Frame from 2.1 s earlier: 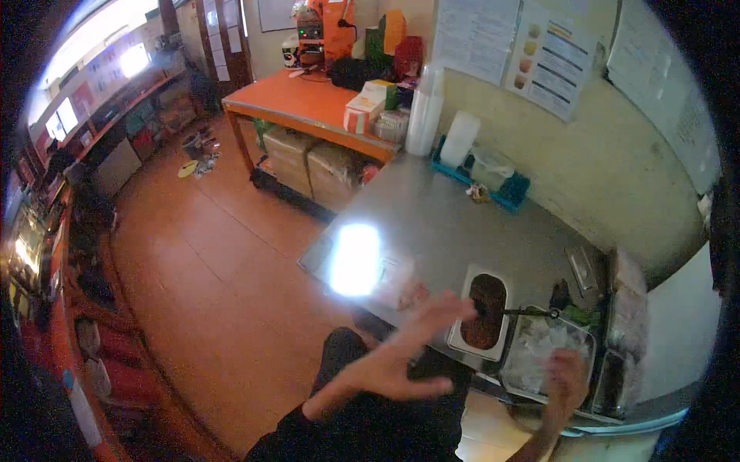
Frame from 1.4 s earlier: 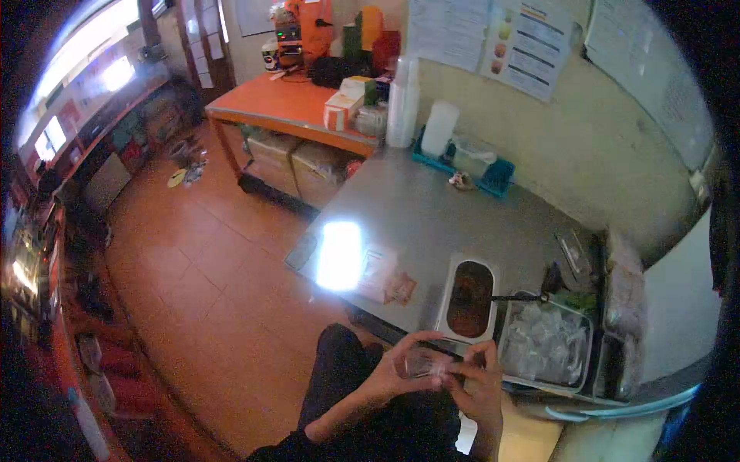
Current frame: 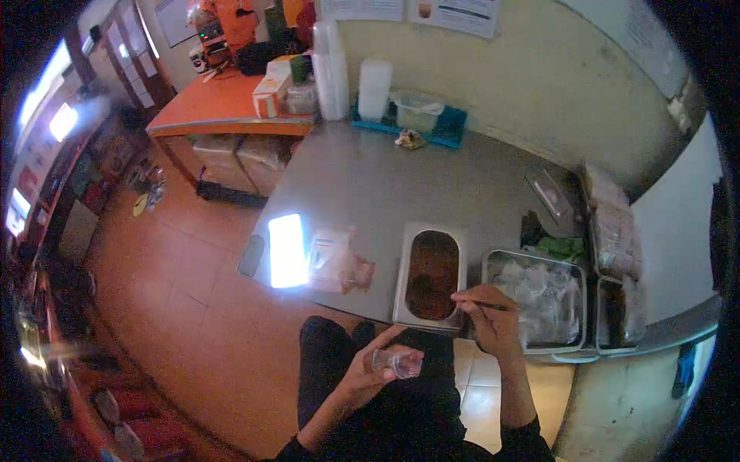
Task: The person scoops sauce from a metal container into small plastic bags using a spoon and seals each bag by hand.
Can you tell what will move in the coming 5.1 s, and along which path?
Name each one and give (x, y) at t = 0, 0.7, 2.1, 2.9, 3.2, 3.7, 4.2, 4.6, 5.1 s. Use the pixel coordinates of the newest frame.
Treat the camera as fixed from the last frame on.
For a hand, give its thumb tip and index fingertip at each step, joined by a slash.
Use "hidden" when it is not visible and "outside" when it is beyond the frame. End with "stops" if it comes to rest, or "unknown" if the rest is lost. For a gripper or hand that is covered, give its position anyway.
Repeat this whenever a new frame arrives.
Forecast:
black long-handled spoon: (472, 303) (467, 295) (507, 282) (509, 286) (505, 285) (508, 275) (504, 273) (496, 271) (498, 266)
small clear plastic bag: (397, 362) (390, 362) (442, 259) (441, 263) (440, 262) (446, 260) (440, 261) (430, 263) (429, 257)
left hand: (394, 372)/(400, 327) (388, 374)/(396, 328) (432, 269)/(424, 245) (446, 269)/(434, 235) (450, 265)/(438, 235) (455, 269)/(442, 230) (449, 270)/(435, 229) (446, 266)/(429, 227) (442, 268)/(429, 230)
right hand: (459, 313)/(456, 305) (504, 284)/(486, 290) (537, 305)/(517, 293) (543, 312)/(525, 298) (543, 312)/(528, 296) (554, 300)/(540, 286) (556, 296)/(539, 281) (552, 298)/(536, 282) (553, 291)/(537, 275)

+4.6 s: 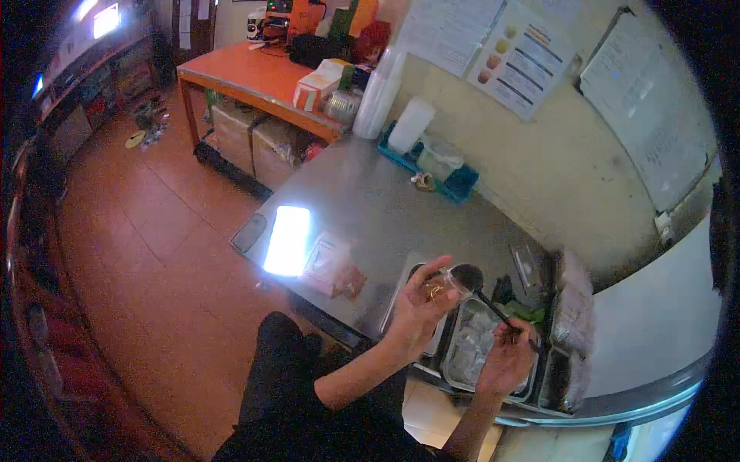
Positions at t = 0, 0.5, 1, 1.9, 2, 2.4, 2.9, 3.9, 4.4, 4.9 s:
black long-handled spoon: (491, 307) (493, 303) (491, 295) (448, 276) stops
small clear plastic bag: (442, 288) (442, 283) (423, 286) (385, 317) (379, 318) (362, 324) (345, 317) (369, 330) (370, 329) (360, 331)
left hand: (457, 293)/(447, 259) (453, 294)/(446, 261) (412, 280)/(419, 263) (372, 307)/(362, 293) (370, 316)/(369, 307) (354, 310)/(352, 301) (338, 294)/(330, 298) (355, 325)/(362, 327) (357, 315)/(359, 314) (357, 321)/(356, 321)
right hand: (529, 338)/(518, 324) (530, 332)/(519, 319) (521, 317)/(509, 307) (414, 318)/(408, 316) (402, 317)/(399, 314) (380, 315)/(384, 312) (365, 315)/(368, 309) (387, 306)/(391, 308) (388, 320)/(391, 321) (365, 329)/(373, 328)

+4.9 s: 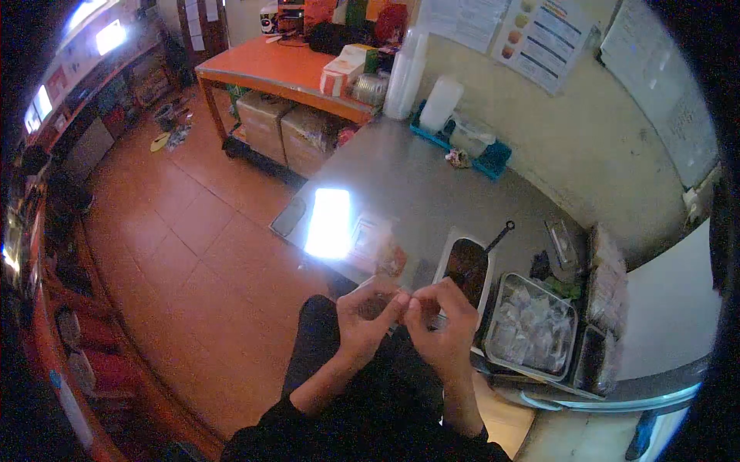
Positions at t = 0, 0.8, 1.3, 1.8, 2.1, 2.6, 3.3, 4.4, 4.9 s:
black long-handled spoon: (487, 249) (487, 249) (487, 249) (487, 249) (487, 249) (487, 249) (492, 251) (485, 312) (495, 298)
small clear plastic bag: (407, 305) (393, 314) (403, 266) stops
small clear plastic bag: hidden hidden (518, 309) (538, 314) (473, 301) (466, 314) (423, 301) stops
left hand: (404, 295)/(403, 295) (394, 295)/(390, 295) (407, 258)/(398, 254) (456, 295)/(456, 260) (480, 320)/(479, 279) (470, 324)/(471, 287) (425, 305)/(420, 282) (421, 308)/(419, 291) (425, 305)/(421, 288)
right hand: (413, 302)/(420, 301) (442, 307)/(446, 299) (517, 325)/(517, 311) (529, 309)/(536, 308) (485, 308)/(494, 304) (474, 327)/(475, 309) (495, 245)/(497, 247) (479, 314)/(477, 309) (515, 287)/(498, 295)

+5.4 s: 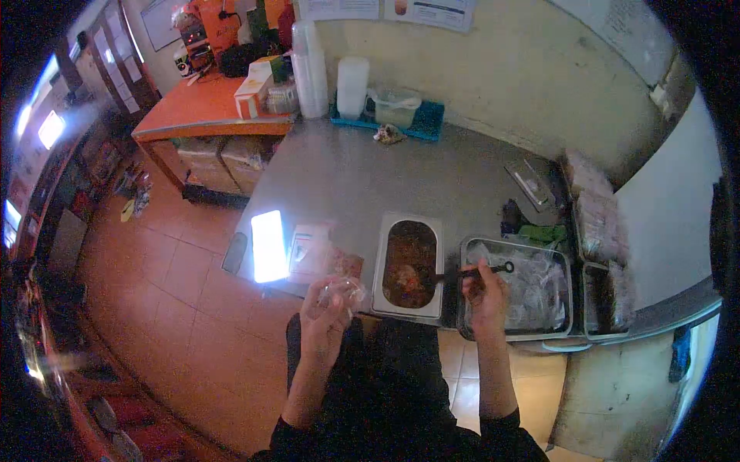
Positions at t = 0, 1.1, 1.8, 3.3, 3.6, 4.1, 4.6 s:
black long-handled spoon: (453, 275) (469, 247) (450, 284) (423, 325) (432, 304) (451, 251) (399, 238)
small clear plastic bag: (343, 292) (405, 259) (394, 257) (387, 258) (396, 252) (369, 263) (384, 264)
left hand: (338, 297)/(335, 278) (401, 255)/(409, 239) (409, 263)/(403, 239) (402, 262)/(396, 232) (399, 261)/(394, 229) (357, 253)/(372, 241) (361, 271)/(363, 252)
right hand: (485, 260)/(468, 269) (515, 226)/(496, 236) (437, 301)/(448, 274) (435, 354)/(442, 327) (451, 346)/(461, 312) (489, 236)/(474, 234) (420, 279)/(418, 255)

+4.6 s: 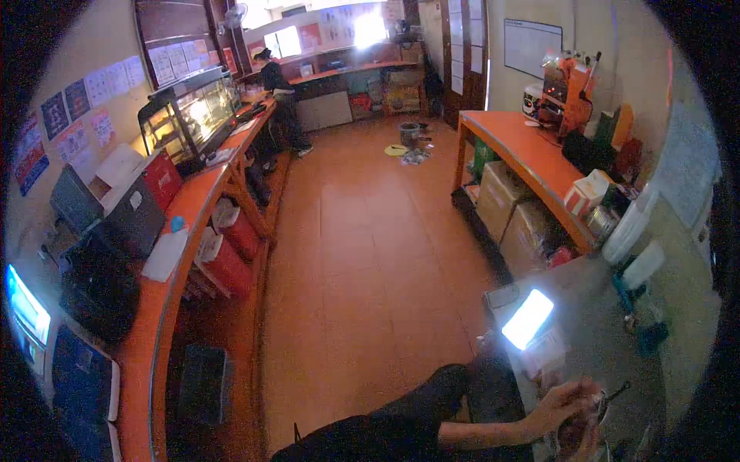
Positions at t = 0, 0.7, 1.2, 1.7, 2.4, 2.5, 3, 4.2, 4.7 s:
small clear plastic bag: (587, 407) (575, 416) (561, 413) (529, 404) (509, 403) (505, 412) (497, 419) (524, 413) (521, 407)
left hand: (588, 400)/(594, 390) (573, 411)/(577, 398) (550, 413)/(558, 402) (522, 407)/(528, 407) (509, 402)/(509, 399) (509, 403)/(506, 399) (500, 412)/(489, 407) (526, 399)/(526, 398) (524, 397)/(522, 397)
right hand: (586, 433)/(594, 419) (586, 429)/(582, 419) (571, 419)/(562, 413) (542, 408)/(537, 406) (526, 418)/(517, 402) (520, 412)/(516, 407) (516, 412)/(521, 410) (543, 420)/(542, 421) (535, 418)/(536, 421)

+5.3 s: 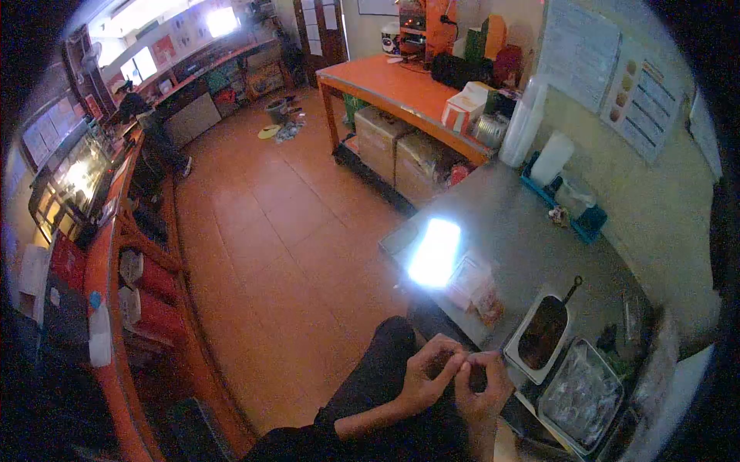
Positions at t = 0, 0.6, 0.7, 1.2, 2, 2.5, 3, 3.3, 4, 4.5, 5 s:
black long-handled spoon: (561, 307) (561, 307) (561, 307) (561, 307) (561, 307) (561, 307) (561, 307) (561, 307) (559, 332) (543, 357) (541, 355)
small clear plastic bag: (465, 363) (456, 351) (461, 361) (482, 356) (499, 271) stops
small clear plastic bag: hidden hidden hidden hidden hidden (602, 349) (545, 356) (517, 352) (495, 351) (502, 362) (505, 360)
left hand: (459, 355)/(459, 354) (448, 338)/(449, 340) (456, 354)/(454, 350) (469, 352)/(470, 344) (492, 265)/(493, 254) (505, 270)/(508, 254) (548, 374)/(557, 334) (524, 362)/(525, 335) (497, 349)/(499, 335) (503, 360)/(506, 345) (504, 362)/(506, 347)
right hand: (466, 364)/(471, 365) (480, 360)/(484, 362) (494, 357)/(496, 359) (509, 360)/(512, 354) (591, 378)/(589, 374) (589, 363)/(594, 351) (564, 360)/(564, 356) (558, 339)/(556, 338) (568, 323)/(572, 325) (541, 368)/(550, 354) (536, 373)/(542, 360)

